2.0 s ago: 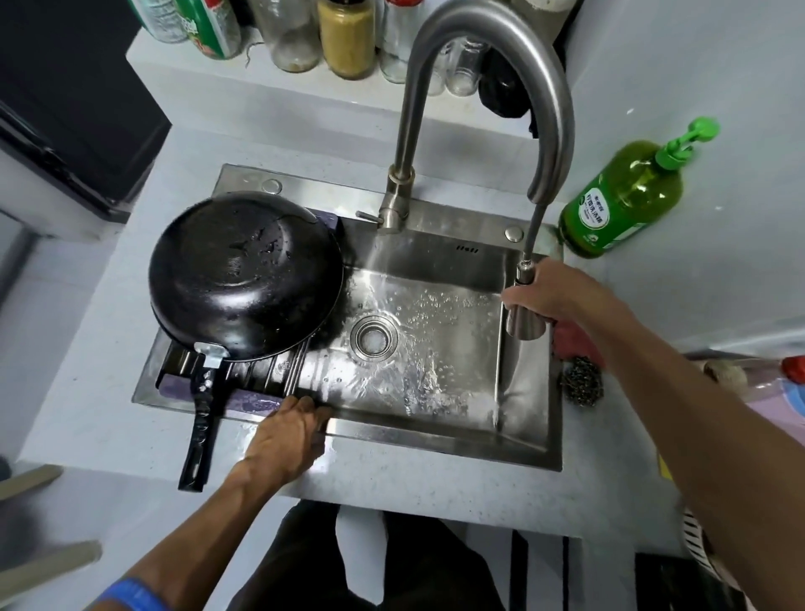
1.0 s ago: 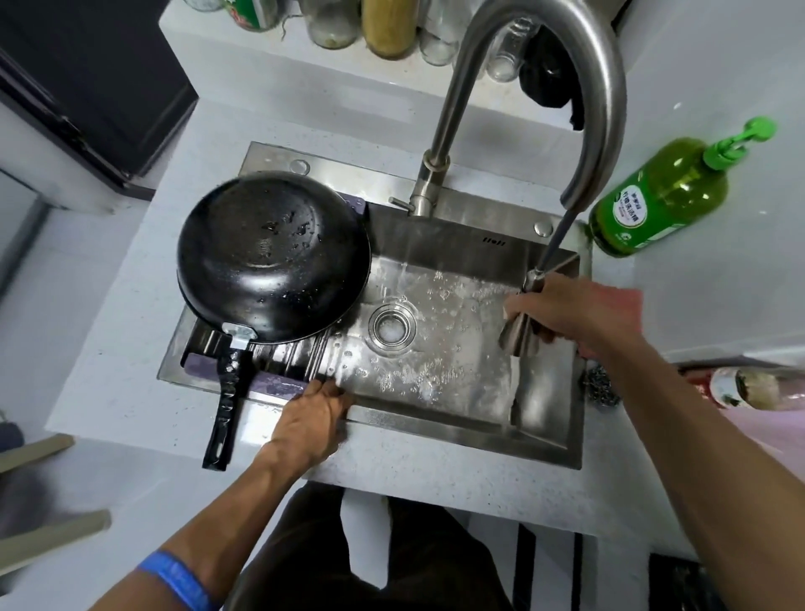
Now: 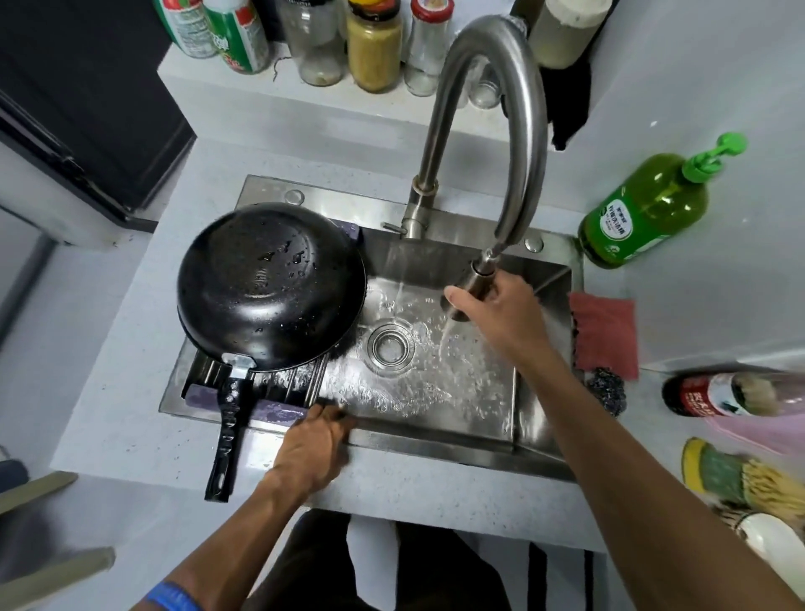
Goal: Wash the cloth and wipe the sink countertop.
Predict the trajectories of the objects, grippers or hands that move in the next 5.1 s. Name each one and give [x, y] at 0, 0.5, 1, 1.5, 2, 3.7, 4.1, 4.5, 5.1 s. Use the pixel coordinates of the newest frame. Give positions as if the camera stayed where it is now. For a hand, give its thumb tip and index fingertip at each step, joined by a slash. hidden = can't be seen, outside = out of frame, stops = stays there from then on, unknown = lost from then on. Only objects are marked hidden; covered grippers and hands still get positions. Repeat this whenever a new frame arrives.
steel pull-out faucet spray head: [470, 292] [489, 280] stops
pink and green cloth: [604, 333] [604, 333] [606, 314] [490, 334] [475, 359] hidden [449, 337] [413, 359] [373, 354]
steel wool scrubber: [605, 391] [605, 391] [605, 391] [605, 391] [623, 388] [644, 398] stops
left hand: [347, 440]/[360, 419] [376, 424]/[370, 415] [447, 407]/[446, 397] [450, 327]/[473, 338] [460, 367]/[460, 343] unknown
right hand: [448, 289]/[465, 302] [516, 306]/[522, 295] [598, 324]/[597, 330] [493, 325]/[482, 319] [575, 387]/[604, 368] unknown

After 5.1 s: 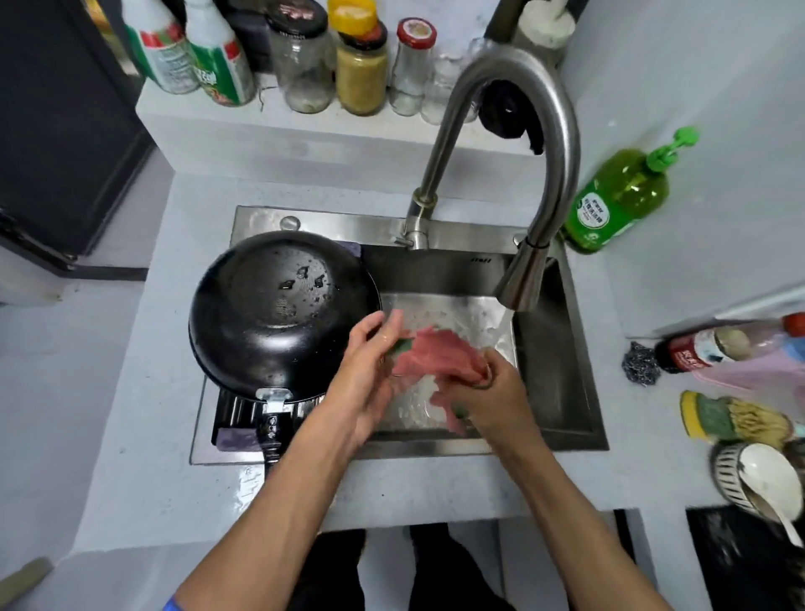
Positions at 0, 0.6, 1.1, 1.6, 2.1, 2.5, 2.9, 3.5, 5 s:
black wok with handle: [286, 315] [286, 315] [286, 315] [286, 315] [286, 315] [286, 315] [296, 312] [281, 313] [311, 339]
pink and green cloth: [440, 360] [519, 409] [631, 463] [633, 500] [580, 476] [587, 456] [427, 474] [312, 482] [150, 430]
left hand: [418, 326]/[408, 336] [512, 399]/[519, 377] [576, 419]/[602, 417] [601, 482]/[595, 465] [574, 526]/[572, 521] [440, 520]/[440, 521] [320, 511]/[281, 501] [281, 518]/[257, 509] [173, 439]/[167, 404]
right hand: [438, 381]/[458, 376] [530, 409]/[519, 399] [682, 475]/[630, 418] [667, 502]/[675, 476] [598, 466]/[601, 438] [584, 477]/[598, 441] [409, 500]/[414, 452] [296, 510]/[306, 472] [276, 481]/[292, 485]

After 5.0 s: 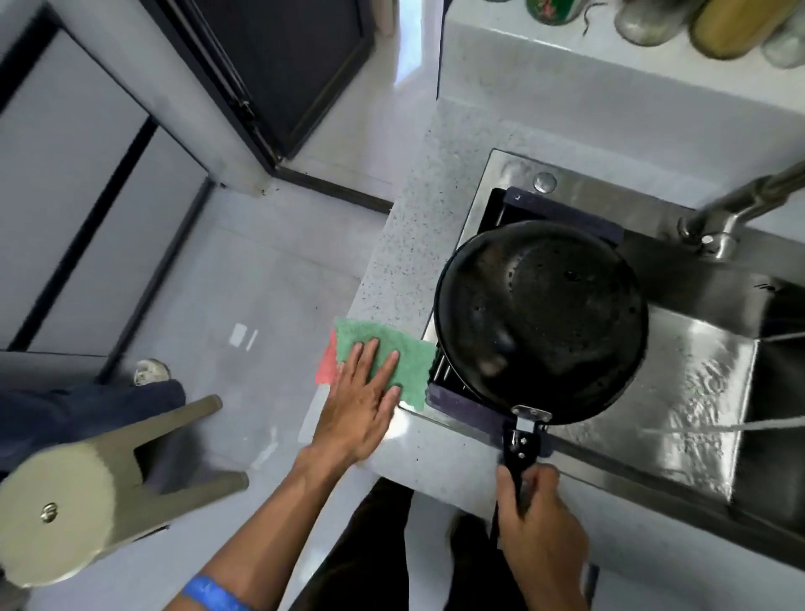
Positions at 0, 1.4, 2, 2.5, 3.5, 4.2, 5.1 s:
black wok with handle: [541, 321] [524, 329] stops
pink and green cloth: [377, 360] [505, 150] [569, 170] [614, 179] outside outside outside
left hand: [396, 378]/[394, 340] [448, 263]/[471, 177] [526, 199]/[538, 171] [524, 197]/[524, 181] [772, 440]/[802, 442] outside [795, 559]/[759, 531]
right hand: [491, 466]/[507, 477] [502, 157]/[521, 135] [578, 162]/[578, 165] [611, 189]/[628, 166] outside/[804, 404] outside outside

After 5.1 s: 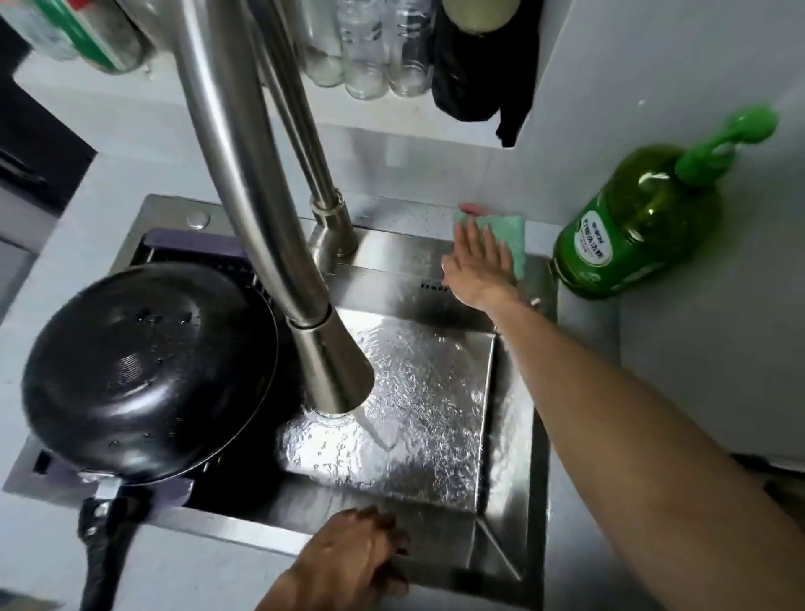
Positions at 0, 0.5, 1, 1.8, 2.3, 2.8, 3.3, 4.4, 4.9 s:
pink and green cloth: [494, 242] [542, 277] [513, 259] [574, 285] [592, 314] [577, 436] [403, 483] [318, 386] [349, 425]
green dish soap pump bottle: [638, 220] [638, 220] [629, 224] [579, 183] [582, 189] [633, 226] stops
left hand: [410, 581]/[404, 553] [530, 326]/[533, 309] [681, 226]/[654, 157] [630, 123]/[622, 80] [645, 132]/[623, 102] [681, 194]/[651, 151] [376, 468]/[383, 469] [340, 392]/[355, 396] [328, 401]/[343, 389]
right hand: [449, 256]/[459, 223] [513, 294]/[524, 267] [518, 294]/[511, 276] [529, 282]/[517, 286] [556, 327]/[582, 290] [534, 479]/[541, 419] [411, 448]/[404, 440] [340, 421]/[339, 401] [371, 395]/[354, 395]

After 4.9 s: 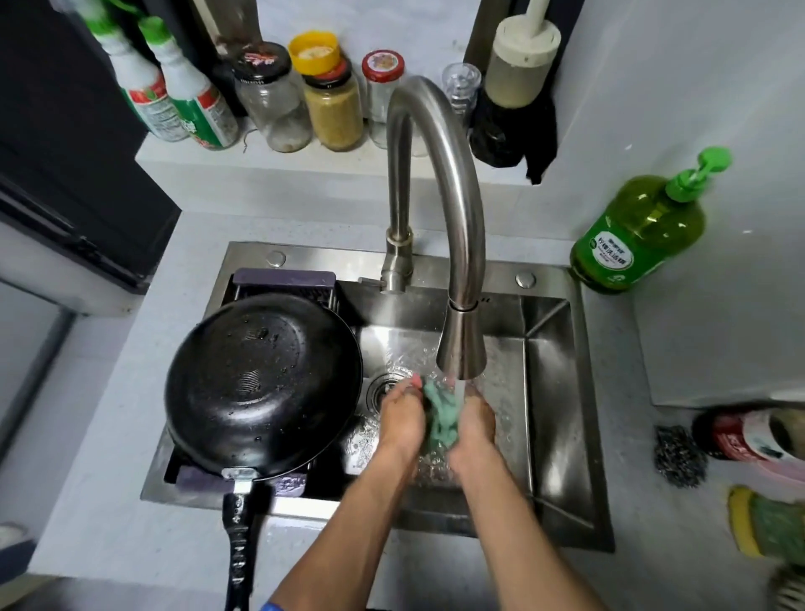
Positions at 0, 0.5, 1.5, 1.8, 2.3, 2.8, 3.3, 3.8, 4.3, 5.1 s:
pink and green cloth: [439, 411] [445, 411] [457, 412] [456, 416] [455, 425] [501, 430] [564, 436] [606, 444] [576, 415] [641, 366]
left hand: [422, 392]/[436, 379] [450, 385]/[458, 395] [451, 387]/[471, 394] [440, 393]/[453, 390] [412, 402]/[440, 397] [438, 443]/[456, 440] [528, 470]/[531, 441] [623, 443]/[607, 383] [577, 387]/[583, 392] [599, 360]/[610, 334]
right hand: [450, 386]/[434, 389] [445, 383]/[440, 390] [455, 389]/[436, 395] [436, 389]/[429, 392] [448, 379]/[446, 394] [485, 400]/[487, 420] [587, 385]/[547, 367] [648, 352]/[597, 350] [632, 412]/[626, 387] [715, 376]/[721, 344]

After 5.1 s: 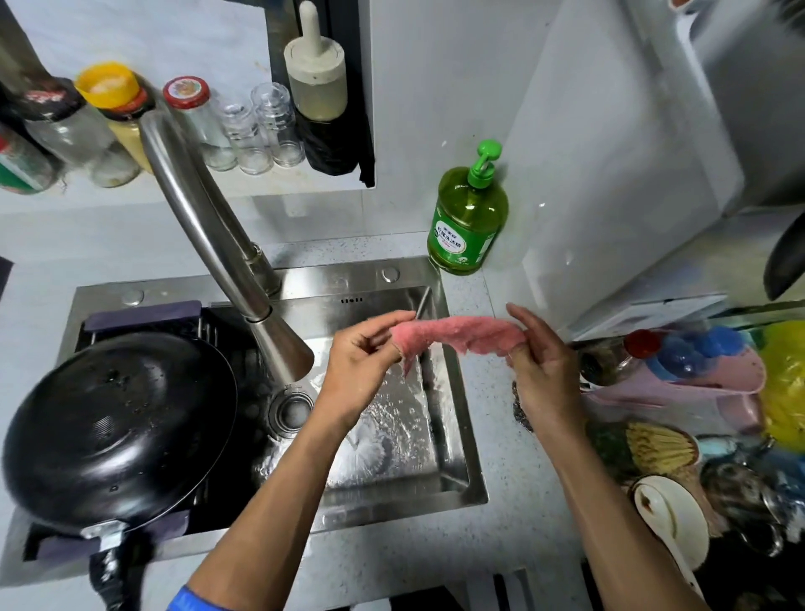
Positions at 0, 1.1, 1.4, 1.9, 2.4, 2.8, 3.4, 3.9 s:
steel pull-out faucet spray head: [282, 349] [282, 349] [282, 349] [282, 349] [282, 349] [282, 349] [253, 324] [356, 287]
black wok with handle: [119, 432] [119, 432] [119, 432] [119, 432] [119, 432] [119, 432] [131, 414] [119, 418]
pink and green cloth: [457, 336] [456, 360] [473, 318] [471, 302] [469, 310] stops
steel wool scrubber: [522, 406] [522, 406] [522, 406] [522, 406] [488, 369] [478, 372] stops
left hand: [410, 340]/[414, 315] [419, 313]/[421, 302] [450, 279]/[443, 259] [420, 384]/[421, 377] [402, 430]/[409, 419] [279, 492]/[288, 475] [123, 597]/[110, 608] outside/[68, 606]
right hand: [506, 333]/[505, 306] [497, 383]/[509, 370] [496, 370]/[502, 357] [465, 331]/[466, 312] [480, 409]/[472, 376] [263, 350]/[276, 323] [243, 322]/[233, 332] [335, 296]/[349, 305]

